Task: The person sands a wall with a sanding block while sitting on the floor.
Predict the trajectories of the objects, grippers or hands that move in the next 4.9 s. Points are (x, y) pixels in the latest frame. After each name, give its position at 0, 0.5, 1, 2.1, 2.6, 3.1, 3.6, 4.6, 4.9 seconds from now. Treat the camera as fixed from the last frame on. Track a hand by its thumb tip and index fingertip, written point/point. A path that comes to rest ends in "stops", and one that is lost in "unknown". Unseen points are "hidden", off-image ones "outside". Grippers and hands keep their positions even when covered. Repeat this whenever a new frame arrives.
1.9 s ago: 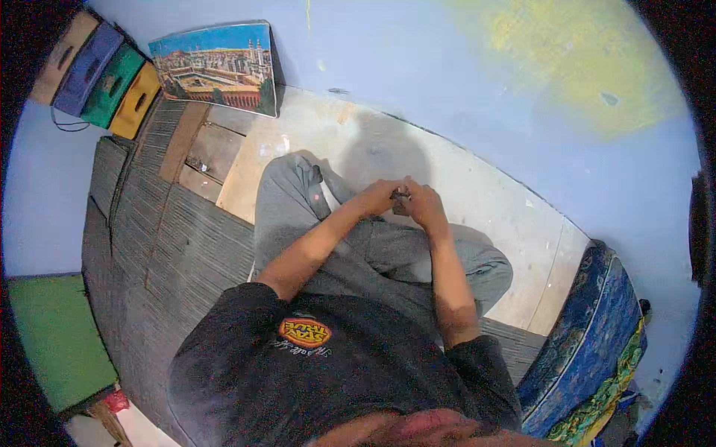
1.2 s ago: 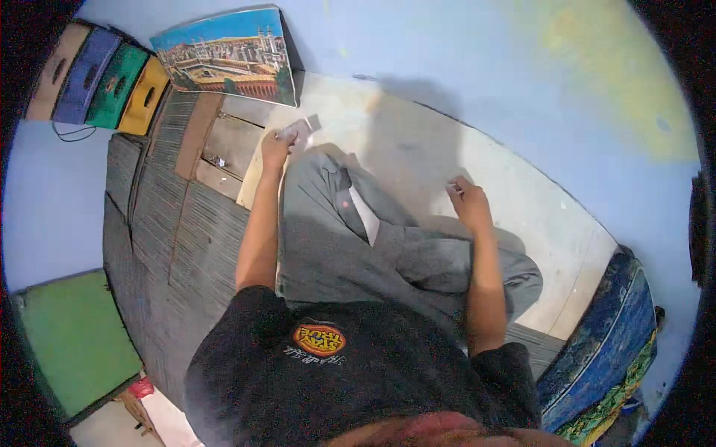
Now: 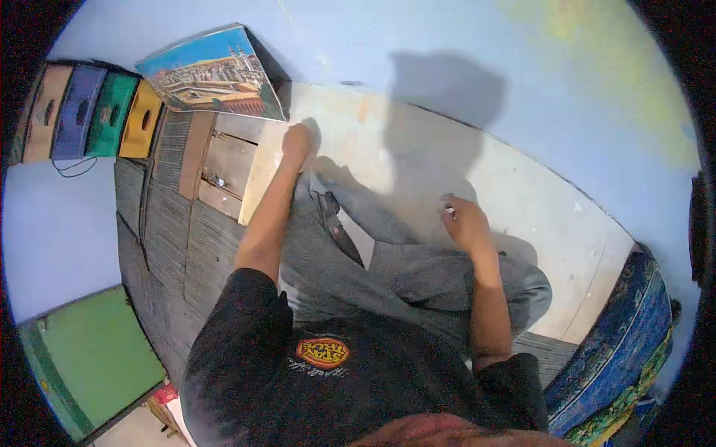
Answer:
small gray-brown sanding block: hidden (297, 103) (312, 113) (327, 114) (325, 97) (326, 113) (353, 121) (319, 122) (332, 115)
left hand: (301, 134)/(302, 135) (295, 109)/(296, 110) (309, 118)/(314, 113) (327, 122)/(327, 118) (322, 103)/(322, 102) (324, 119)/(323, 117) (357, 126)/(356, 120) (319, 129)/(318, 127) (333, 121)/(334, 118)
right hand: (443, 211)/(448, 197) (435, 220)/(441, 206) (431, 222)/(436, 207) stops

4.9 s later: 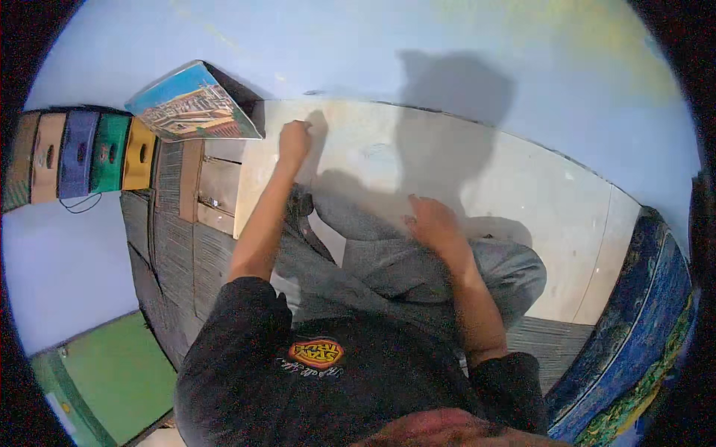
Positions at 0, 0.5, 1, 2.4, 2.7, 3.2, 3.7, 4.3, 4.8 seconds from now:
small gray-brown sanding block: (305, 125) (315, 144) hidden (284, 132) (271, 133) (283, 131) (317, 137) (313, 146) (321, 146)
left hand: (307, 130)/(308, 127) (309, 148)/(307, 147) (265, 157)/(263, 157) (284, 137)/(285, 135) (271, 138)/(273, 133) (287, 134)/(285, 132) (316, 138)/(315, 140) (314, 147)/(308, 150) (323, 152)/(315, 156)

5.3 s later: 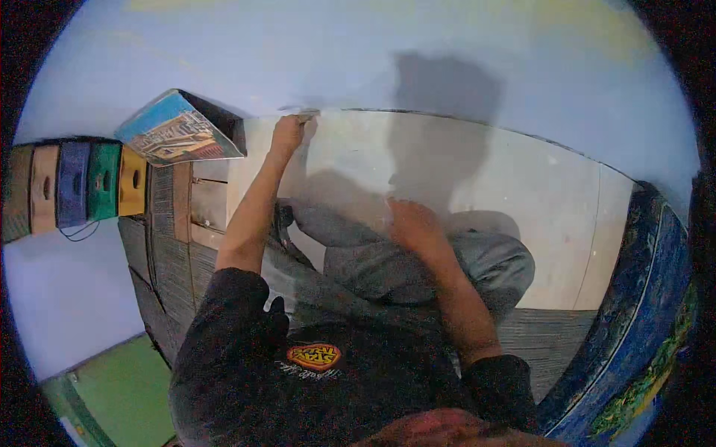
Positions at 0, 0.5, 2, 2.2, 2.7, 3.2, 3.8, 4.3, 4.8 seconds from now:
small gray-brown sanding block: (304, 118) (328, 138) (336, 139) (349, 113) (342, 140) (356, 138) (315, 139) (315, 135) (312, 126)
left hand: (301, 122)/(306, 119) (333, 146)/(336, 141) (337, 144)/(336, 140) (351, 124)/(351, 119) (343, 147)/(354, 137) (353, 141)/(368, 137) (315, 142)/(315, 138) (313, 140)/(313, 139) (312, 132)/(313, 126)

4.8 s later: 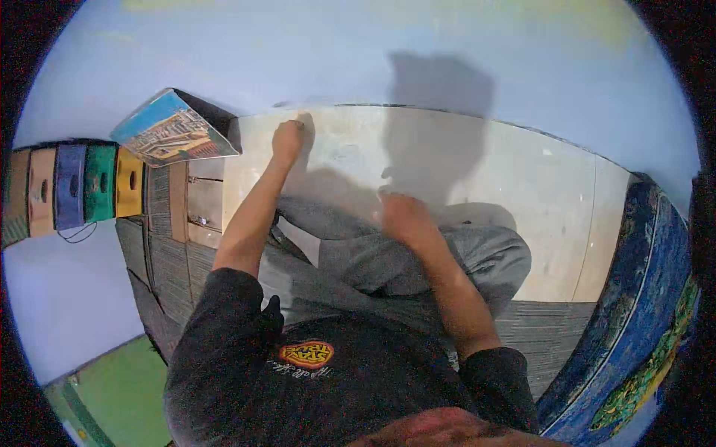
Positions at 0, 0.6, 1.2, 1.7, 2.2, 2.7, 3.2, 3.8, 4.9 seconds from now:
small gray-brown sanding block: (300, 125) (313, 134) (369, 189) (374, 184) (303, 149) (312, 152) (302, 154) (307, 163) (341, 139)
left hand: (300, 131)/(300, 125) (315, 137)/(310, 137) (363, 191)/(367, 186) (323, 153)/(323, 149) (262, 129)/(269, 125) (252, 128)/(261, 124) (254, 127)/(264, 122) (257, 124)/(268, 121) (265, 122)/(275, 119)
right hand: (379, 213)/(385, 201) (376, 215)/(383, 198) (365, 192)/(371, 173) (374, 187)/(370, 180) (306, 150)/(299, 149) (318, 151)/(313, 153) (308, 152)/(301, 157) (314, 167)/(304, 168) (351, 139)/(339, 142)

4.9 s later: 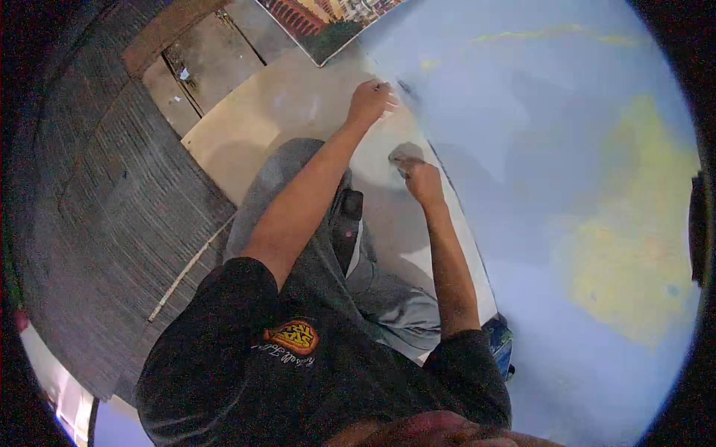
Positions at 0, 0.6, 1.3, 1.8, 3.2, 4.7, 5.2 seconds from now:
small gray-brown sanding block: (403, 163) (403, 172) (392, 186) (429, 226) (446, 203) (423, 188) (421, 208)
left hand: (389, 86)/(392, 92) (388, 89)/(393, 97) (392, 92)/(394, 99) (390, 93)/(394, 101) (391, 100)/(392, 105) (396, 100)/(396, 106) (399, 103)/(397, 110)
right hand: (410, 173)/(397, 162) (412, 183)/(394, 173) (394, 201)/(384, 191) (426, 229)/(423, 223) (442, 202)/(445, 200) (428, 195)/(428, 188) (418, 211)/(425, 214)

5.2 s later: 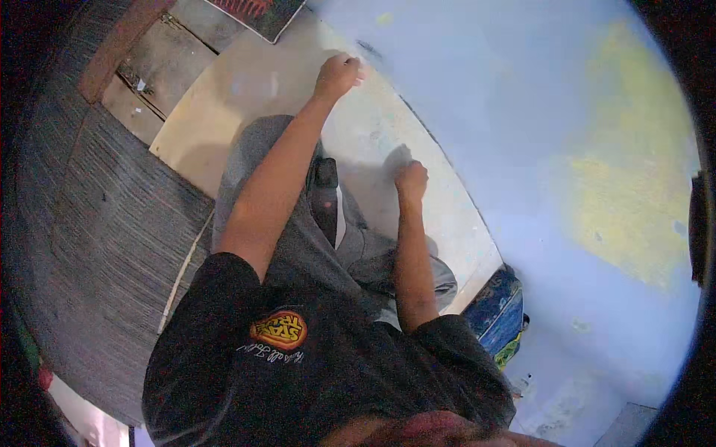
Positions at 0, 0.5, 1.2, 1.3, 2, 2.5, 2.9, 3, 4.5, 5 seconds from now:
small gray-brown sanding block: (405, 165) (414, 188) (415, 204) (409, 185) (408, 189) (395, 173) (397, 185) stops
left hand: (360, 63)/(360, 70) (361, 64)/(362, 72) (357, 75)/(354, 83) (339, 75)/(335, 81) (336, 96)/(327, 102) (329, 95)/(326, 104) (326, 99)/(326, 105) (324, 99)/(324, 103) (327, 104)/(327, 108) (330, 106)/(328, 112)
right hand: (403, 169)/(410, 172) (414, 189)/(418, 189) (412, 200)/(418, 199) (407, 190)/(414, 189) (404, 195)/(409, 189) (393, 186)/(395, 178) (397, 185)/(406, 184) (398, 186)/(406, 185) (404, 190)/(407, 187) (401, 190)/(407, 191)

